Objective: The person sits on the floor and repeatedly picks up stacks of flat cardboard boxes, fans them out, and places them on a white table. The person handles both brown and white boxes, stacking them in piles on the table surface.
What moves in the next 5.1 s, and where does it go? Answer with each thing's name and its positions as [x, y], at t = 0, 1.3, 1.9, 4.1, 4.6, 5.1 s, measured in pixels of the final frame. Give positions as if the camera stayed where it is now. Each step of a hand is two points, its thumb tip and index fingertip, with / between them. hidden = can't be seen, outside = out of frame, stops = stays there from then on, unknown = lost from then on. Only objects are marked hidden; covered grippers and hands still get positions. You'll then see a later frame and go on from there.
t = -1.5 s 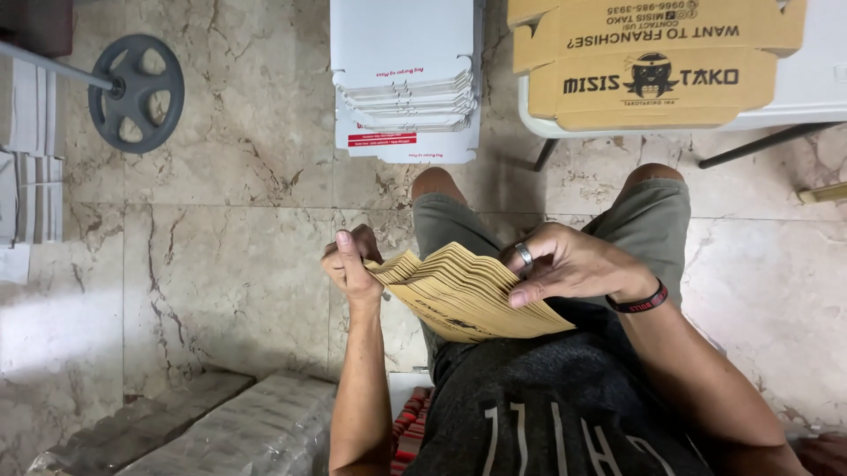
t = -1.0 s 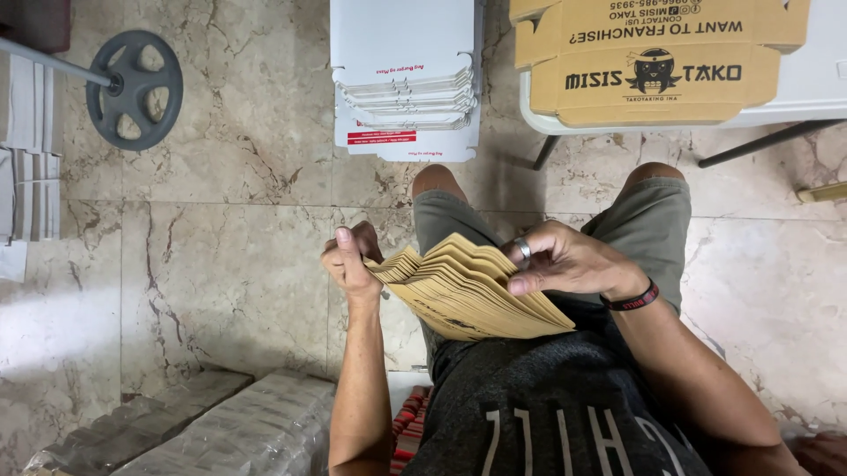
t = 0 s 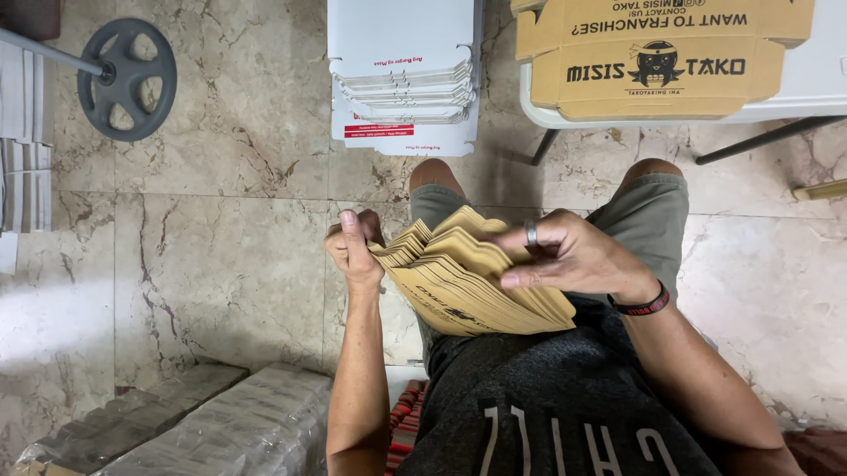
bundle of flat brown Misis Tako boxes: [470, 279] [473, 274] [474, 274] [447, 249] [454, 275] [470, 292]
left hand: [346, 218]/[378, 257] [358, 212]/[384, 253] [359, 212]/[384, 253] [377, 195]/[393, 237] [390, 209]/[401, 259] [389, 215]/[397, 261]
right hand: [504, 278]/[476, 219] [510, 309]/[477, 255] [509, 296]/[481, 255] unknown

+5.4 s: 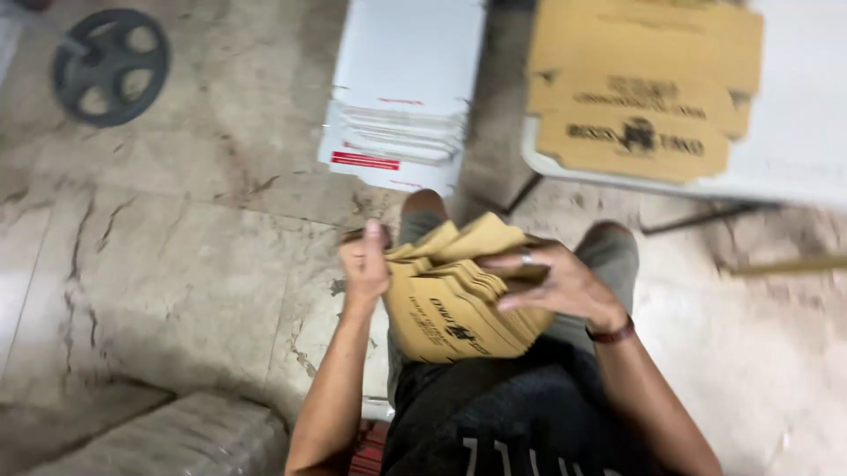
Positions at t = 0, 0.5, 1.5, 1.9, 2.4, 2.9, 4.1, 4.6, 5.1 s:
bundle of flat brown Misis Tako boxes: [463, 294] [461, 284] [465, 286] [466, 288] [467, 286] [501, 274] [523, 320] [595, 296] [646, 89]
left hand: [371, 226]/[380, 267] [359, 230]/[376, 274] [376, 222]/[387, 265] [381, 221]/[391, 264] [427, 218]/[442, 226] [565, 221]/[489, 252] [418, 254]/[433, 231] [491, 284]/[491, 256] [571, 40]/[537, 14]
right hand: [497, 312]/[489, 265] [490, 313]/[471, 266] [491, 326]/[485, 266] [492, 292]/[492, 249] [506, 314]/[496, 298] [650, 335]/[608, 339] [523, 321]/[568, 310] [671, 300]/[658, 278] [762, 76]/[788, 93]

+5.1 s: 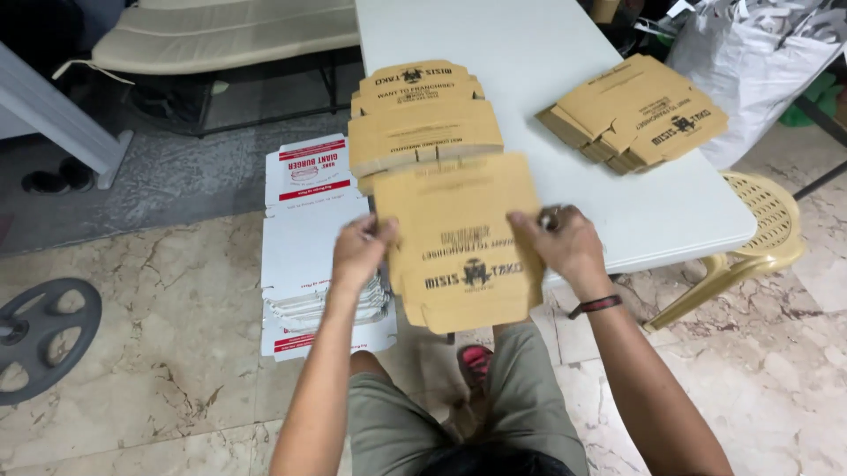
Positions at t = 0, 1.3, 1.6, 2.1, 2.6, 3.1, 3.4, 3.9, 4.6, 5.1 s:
bundle of flat brown Misis Tako boxes: [458, 241] [468, 206] [472, 212] [481, 226] [441, 70] [422, 80] [419, 103] [431, 111] [426, 114] [419, 107]
thin stack of flat brown Misis Tako boxes: hidden [469, 161] [472, 170] [481, 195] [452, 161] [429, 134] [427, 155] [429, 149] hidden hidden
left hand: [395, 229]/[372, 216] [437, 225]/[397, 179] [428, 237]/[377, 196] [431, 249]/[387, 209] [385, 82]/[358, 75] [372, 67]/[352, 88] [377, 79]/[327, 88] [439, 29]/[398, 60] [309, 35]/[311, 66] [344, 120]/[373, 140]
right hand: [515, 217]/[545, 216] [523, 199]/[548, 152] [548, 198]/[557, 163] [554, 207]/[554, 168] [523, 33]/[529, 36] [475, 47]/[488, 59] [478, 60]/[500, 88] [398, 192]/[414, 207] [533, 166]/[519, 186] [512, 100]/[484, 127]

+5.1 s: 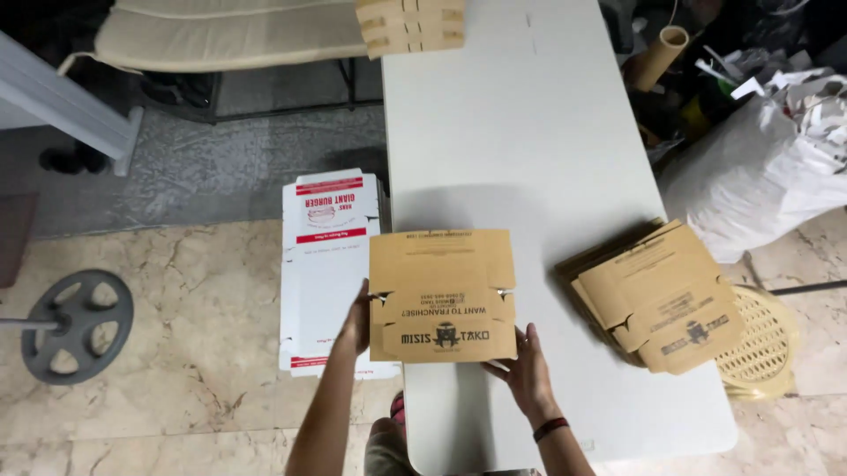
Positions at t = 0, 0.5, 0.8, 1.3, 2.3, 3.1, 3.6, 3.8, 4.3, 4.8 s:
bundle of flat brown Misis Tako boxes: [442, 295] [439, 291] [432, 220] [419, 71] [422, 54] stops
tall stack of flat brown Misis Tako boxes: [442, 317] [444, 299] [438, 236] [424, 92] [420, 111] stops
thick bundle of flat brown Misis Tako boxes: [658, 296] [658, 296] [658, 296] [658, 296] [658, 296] [667, 292] [675, 294] [674, 296] [669, 294] [668, 303]
left hand: [368, 281]/[395, 294] [379, 273]/[392, 281] [377, 219]/[383, 229] [376, 81]/[384, 99] [511, 249]/[514, 240] [635, 285]/[617, 270] [629, 277]/[623, 273] [630, 272]/[631, 268] [626, 275]/[621, 266] [623, 284]/[601, 245]
right hand: [532, 328]/[502, 323] [499, 308]/[482, 309] [491, 225]/[469, 225] [481, 91]/[465, 99] [639, 410]/[608, 416] [698, 329]/[703, 347] [698, 326]/[706, 343] [695, 326]/[710, 346] [700, 318]/[718, 335] [710, 295]/[721, 298]

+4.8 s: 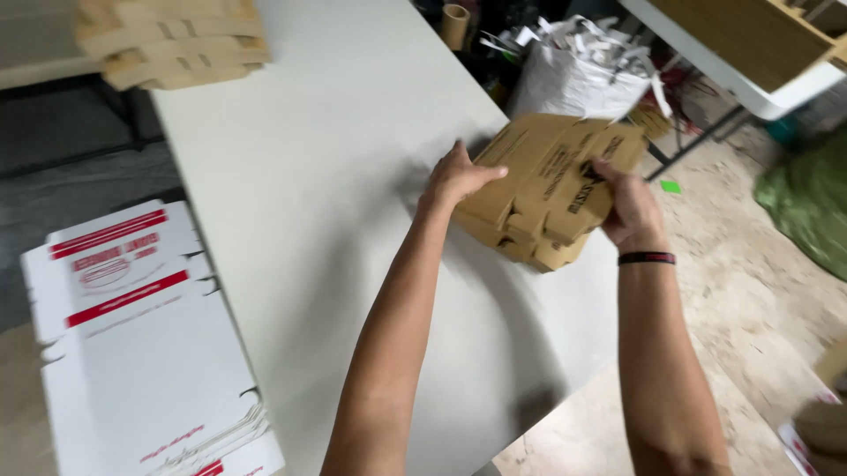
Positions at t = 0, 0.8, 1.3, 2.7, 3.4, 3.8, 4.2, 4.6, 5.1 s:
thick bundle of flat brown Misis Tako boxes: [549, 185] [440, 418] [429, 405] outside outside outside outside outside outside
left hand: [500, 170]/[461, 145] outside/[273, 417] [367, 463]/[312, 398] outside outside outside outside outside outside
right hand: [586, 142]/[593, 158] outside/[433, 360] [450, 475]/[457, 368] outside outside outside outside outside outside

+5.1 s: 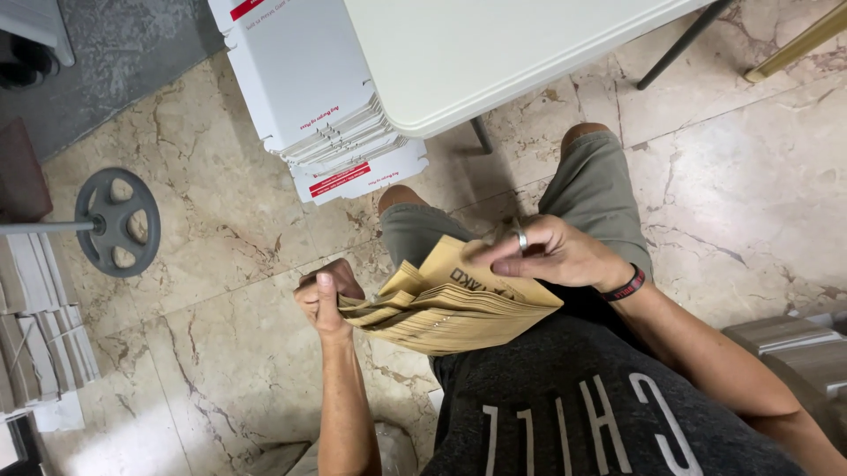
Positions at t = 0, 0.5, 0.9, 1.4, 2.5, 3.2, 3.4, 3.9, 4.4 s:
thick bundle of flat brown Misis Tako boxes: [450, 301] [450, 303] [451, 301] [431, 308] [418, 308] stops
left hand: [323, 275]/[354, 306] [324, 274]/[354, 304] [328, 269]/[355, 299] [311, 284]/[340, 311] [308, 288]/[337, 312] [315, 286]/[341, 309] stops
right hand: [498, 274]/[473, 264] [500, 307]/[475, 281] [500, 285]/[471, 273] [460, 298]/[429, 278] [437, 299]/[397, 271] [437, 320]/[408, 293] [439, 320]/[413, 295] [437, 286]/[398, 273] [450, 331]/[411, 285]

